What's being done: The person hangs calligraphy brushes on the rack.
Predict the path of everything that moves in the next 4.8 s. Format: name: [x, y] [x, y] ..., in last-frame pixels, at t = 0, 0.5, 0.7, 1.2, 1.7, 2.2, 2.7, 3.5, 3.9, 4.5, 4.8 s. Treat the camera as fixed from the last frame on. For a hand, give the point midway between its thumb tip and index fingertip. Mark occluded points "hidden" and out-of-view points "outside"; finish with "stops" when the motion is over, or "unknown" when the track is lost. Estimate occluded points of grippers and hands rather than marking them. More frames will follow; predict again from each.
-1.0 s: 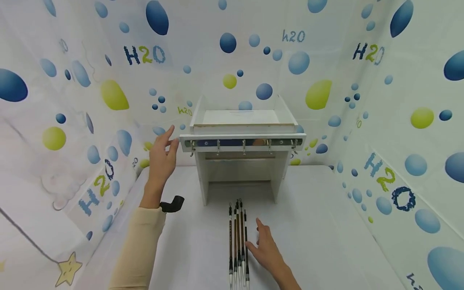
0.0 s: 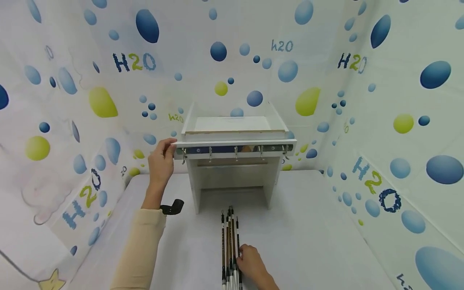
short dark calligraphy brush: [239, 253] [239, 252] [240, 252] [252, 235] [270, 212] [283, 203] [284, 203] [286, 201] [286, 201] [285, 195] [285, 191]
right hand: [234, 254] [234, 255] [235, 255] [246, 237] [263, 215] [276, 205] [278, 204] [280, 201] stops

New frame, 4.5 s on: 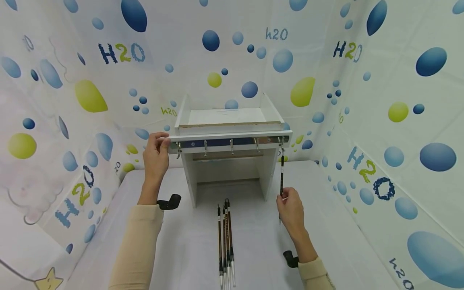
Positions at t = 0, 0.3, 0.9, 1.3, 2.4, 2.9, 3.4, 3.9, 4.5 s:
short dark calligraphy brush: [281, 188] [281, 184] [278, 178] stops
right hand: [275, 194] [275, 190] [269, 186] [267, 184] [271, 173] [259, 187] [239, 211] [230, 226] [227, 232]

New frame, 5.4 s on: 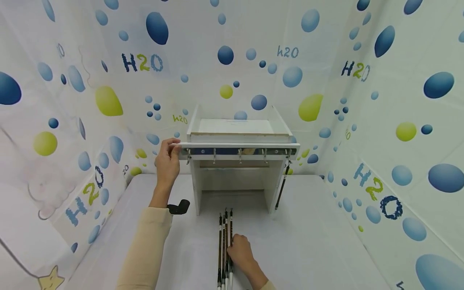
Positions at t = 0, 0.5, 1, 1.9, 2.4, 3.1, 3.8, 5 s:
brown calligraphy brush with white band: [231, 250] [231, 250] [236, 245] [246, 223] [252, 213] [259, 206] [260, 204] [262, 196]
right hand: [226, 248] [226, 248] [230, 239] [240, 222] [246, 216] [252, 211] [254, 206] [255, 201]

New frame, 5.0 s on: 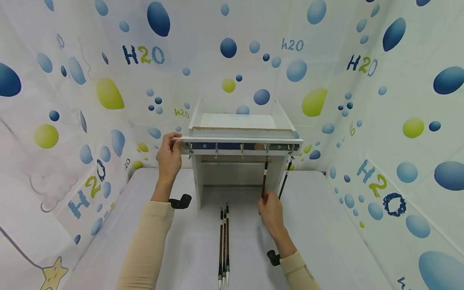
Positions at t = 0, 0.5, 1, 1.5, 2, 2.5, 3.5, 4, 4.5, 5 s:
left hand: [176, 137] [175, 137] [176, 138] [176, 137] [176, 137] [176, 137] [175, 158] [196, 196] [211, 224] [215, 238]
right hand: [257, 197] [256, 194] [257, 188] [265, 175] [284, 146] [289, 142] stops

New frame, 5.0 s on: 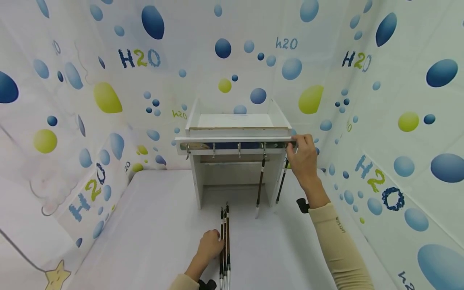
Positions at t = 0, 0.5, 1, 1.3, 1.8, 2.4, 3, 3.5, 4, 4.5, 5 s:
long brown calligraphy brush with black ends: [222, 249] [223, 250] [222, 250] [220, 246] [222, 236] [229, 221] [236, 212] [236, 208] [236, 206] [237, 205] [238, 199]
left hand: [215, 239] [217, 242] [217, 242] [215, 235] [217, 222] [225, 212] [231, 205] [232, 203] [232, 200] [232, 201] [234, 197]

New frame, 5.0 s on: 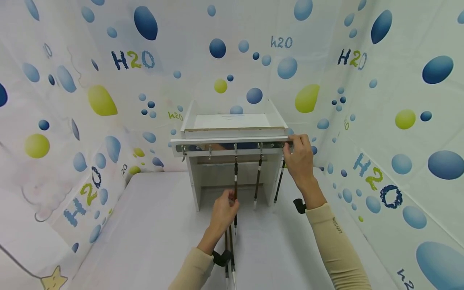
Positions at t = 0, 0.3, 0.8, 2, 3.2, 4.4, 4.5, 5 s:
long brown calligraphy brush with black ends: [236, 200] [236, 194] [237, 188] stops
left hand: [231, 198] [232, 194] [232, 190] [217, 192] [220, 230] [219, 237] stops

